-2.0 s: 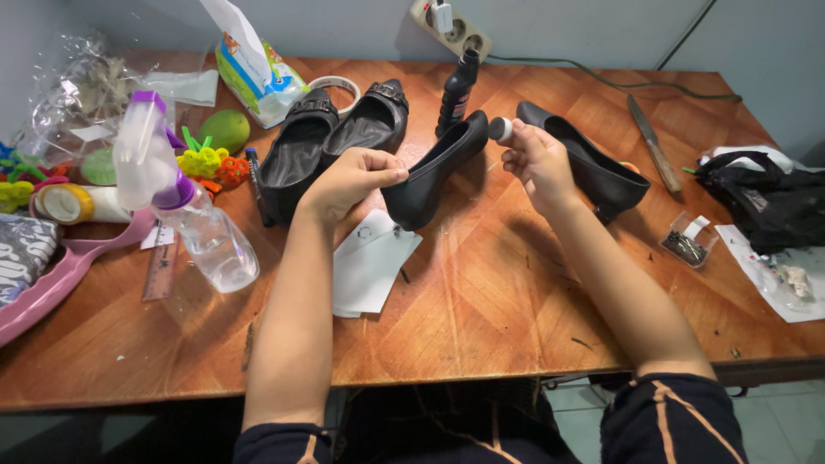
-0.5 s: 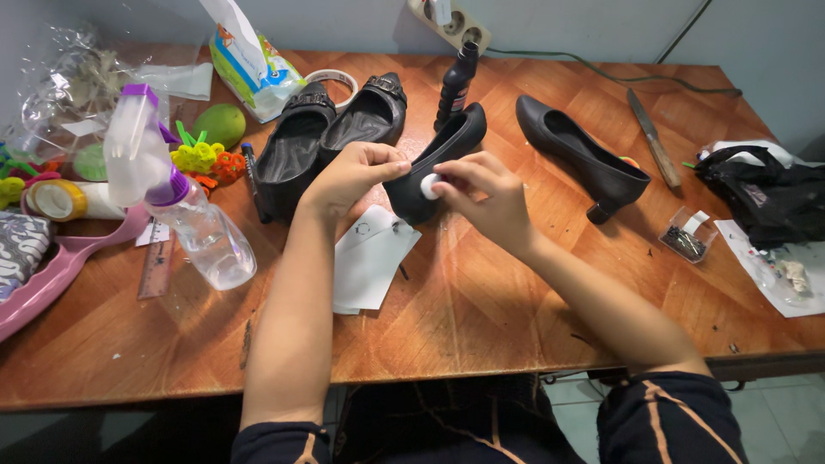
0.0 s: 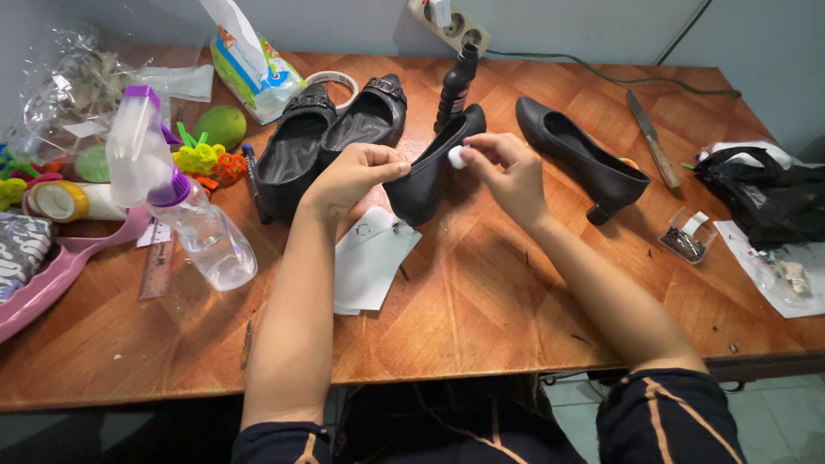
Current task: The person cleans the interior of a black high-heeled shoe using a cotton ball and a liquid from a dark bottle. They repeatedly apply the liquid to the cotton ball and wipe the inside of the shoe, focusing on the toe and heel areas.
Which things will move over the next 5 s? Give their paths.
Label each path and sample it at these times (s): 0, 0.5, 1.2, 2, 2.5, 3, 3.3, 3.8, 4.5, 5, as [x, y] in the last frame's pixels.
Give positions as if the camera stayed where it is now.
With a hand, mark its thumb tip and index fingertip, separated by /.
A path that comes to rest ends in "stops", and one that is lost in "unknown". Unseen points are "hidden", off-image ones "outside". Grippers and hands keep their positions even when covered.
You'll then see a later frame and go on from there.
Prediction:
small white applicator with dark sponge tip: [458, 157] [466, 153] [428, 179] [427, 180] [443, 161] [430, 176] [427, 178] [455, 150] [461, 150] [480, 137]
right hand: [468, 152]/[469, 141] [484, 141]/[467, 150] [434, 180]/[437, 163] [432, 180]/[437, 163] [447, 161]/[454, 145] [436, 177]/[442, 160] [431, 179]/[437, 161] [460, 152]/[467, 136] [467, 150]/[473, 136] [492, 133]/[492, 127]

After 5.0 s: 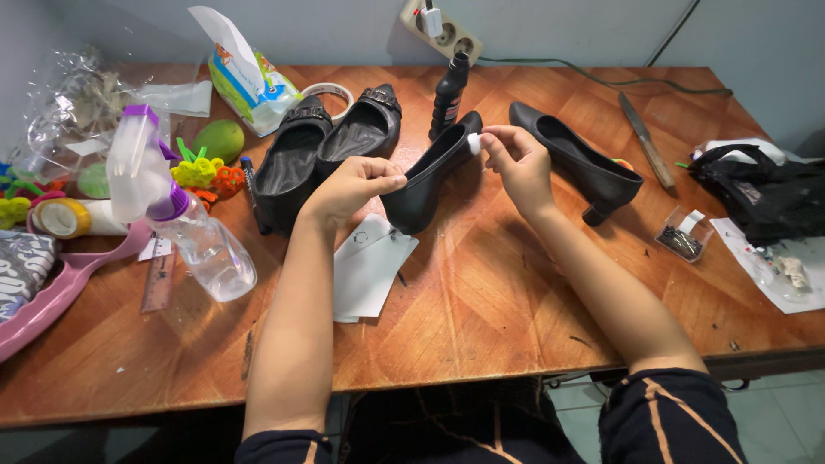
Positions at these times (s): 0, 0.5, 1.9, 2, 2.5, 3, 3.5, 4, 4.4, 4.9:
black high-heeled shoe: [428, 175] [428, 174] [427, 172] [426, 172] [445, 180] [451, 179] [455, 172] [449, 182] stops
small white applicator with dark sponge tip: [473, 143] [463, 151] [433, 176] [437, 172] [495, 134] [505, 132] [515, 136] [514, 141] [520, 131] [498, 144]
left hand: [402, 183]/[406, 185] [403, 182]/[405, 185] [402, 182]/[408, 182] [403, 184]/[409, 183] [422, 204]/[413, 206] [439, 198]/[429, 200] [447, 175]/[443, 173] [449, 179]/[453, 176] [449, 174]/[452, 172] [445, 170]/[451, 170]
right hand: [485, 139]/[484, 133] [472, 149]/[475, 138] [439, 175]/[444, 160] [445, 171]/[449, 156] [507, 129]/[507, 122] [518, 126]/[519, 120] [527, 128]/[526, 125] [525, 135]/[525, 131] [533, 126]/[532, 120] [500, 144]/[507, 130]

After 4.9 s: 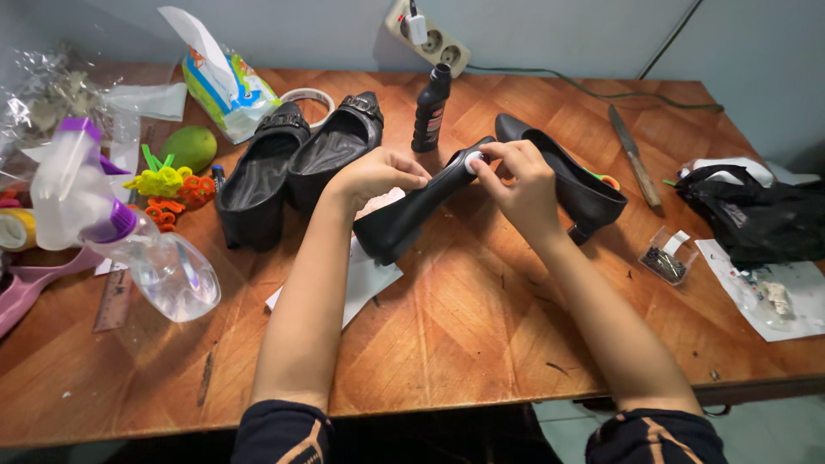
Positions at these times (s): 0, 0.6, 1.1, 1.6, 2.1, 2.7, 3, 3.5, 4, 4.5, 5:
small white applicator with dark sponge tip: [473, 162] [435, 192] [475, 160] [472, 160] [448, 185] [485, 151] [478, 156] [466, 173] [488, 154] [474, 166] [513, 141]
right hand: [475, 163]/[483, 148] [440, 191]/[448, 175] [480, 160]/[489, 146] [473, 164]/[482, 149] [453, 184]/[462, 169] [488, 158]/[498, 141] [481, 164]/[491, 150] [474, 176]/[483, 160] [493, 160]/[502, 146] [479, 175]/[486, 159] [527, 140]/[527, 132]

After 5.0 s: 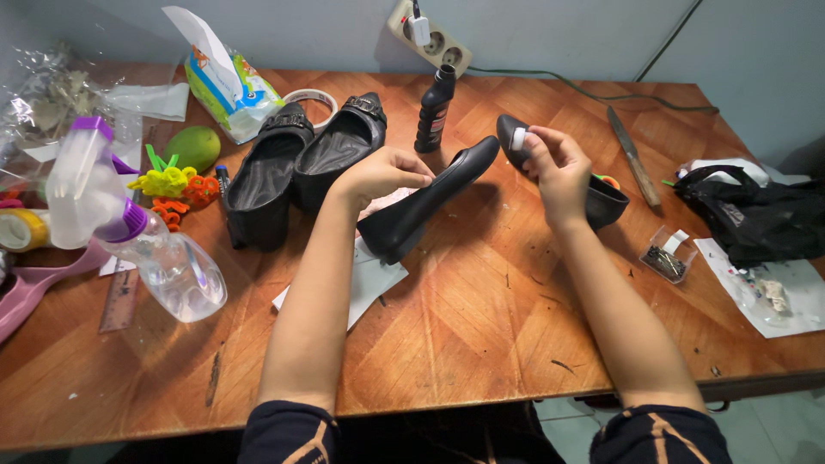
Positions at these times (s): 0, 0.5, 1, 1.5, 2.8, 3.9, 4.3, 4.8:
small white applicator with dark sponge tip: [517, 139] [490, 148] [469, 166] [509, 145] [456, 177] [481, 161] [458, 180] [495, 156]
right hand: [530, 138]/[530, 130] [498, 142]/[504, 131] [470, 166]/[478, 156] [525, 137]/[512, 137] [457, 181]/[465, 165] [483, 160]/[490, 147] [468, 175]/[471, 162] [511, 145]/[495, 164]

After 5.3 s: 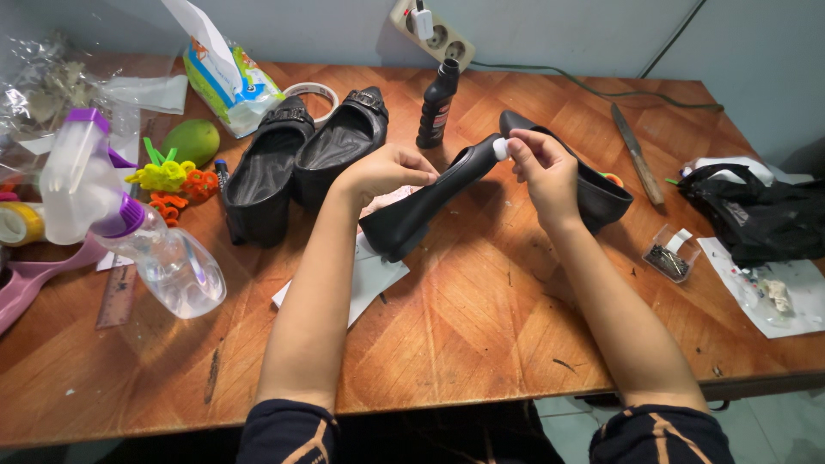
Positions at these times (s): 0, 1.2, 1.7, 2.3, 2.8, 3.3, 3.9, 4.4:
small white applicator with dark sponge tip: [500, 150] [472, 168] [516, 142] [502, 151] [493, 157] [480, 163] [505, 150] [498, 155]
right hand: [513, 142]/[512, 134] [474, 172]/[479, 153] [534, 133]/[520, 140] [512, 144]/[516, 134] [497, 153]/[502, 143] [492, 160]/[494, 147] [514, 148]/[516, 133] [504, 151]/[507, 140]

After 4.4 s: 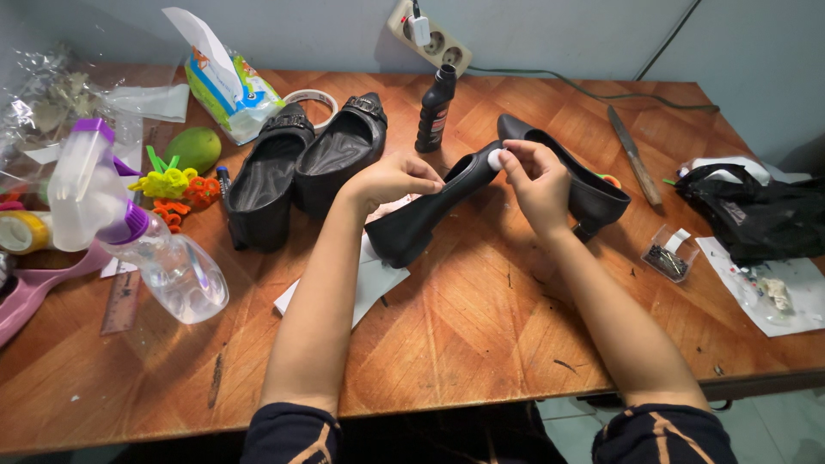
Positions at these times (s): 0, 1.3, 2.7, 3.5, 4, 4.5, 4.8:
small white applicator with dark sponge tip: [496, 159] [498, 157] [512, 152] [496, 158] [477, 171] [526, 146] [518, 151]
right hand: [503, 154]/[505, 144] [505, 153]/[509, 140] [528, 142]/[515, 142] [500, 156]/[506, 141] [493, 163]/[492, 150] [547, 135]/[535, 134] [530, 142]/[530, 133]

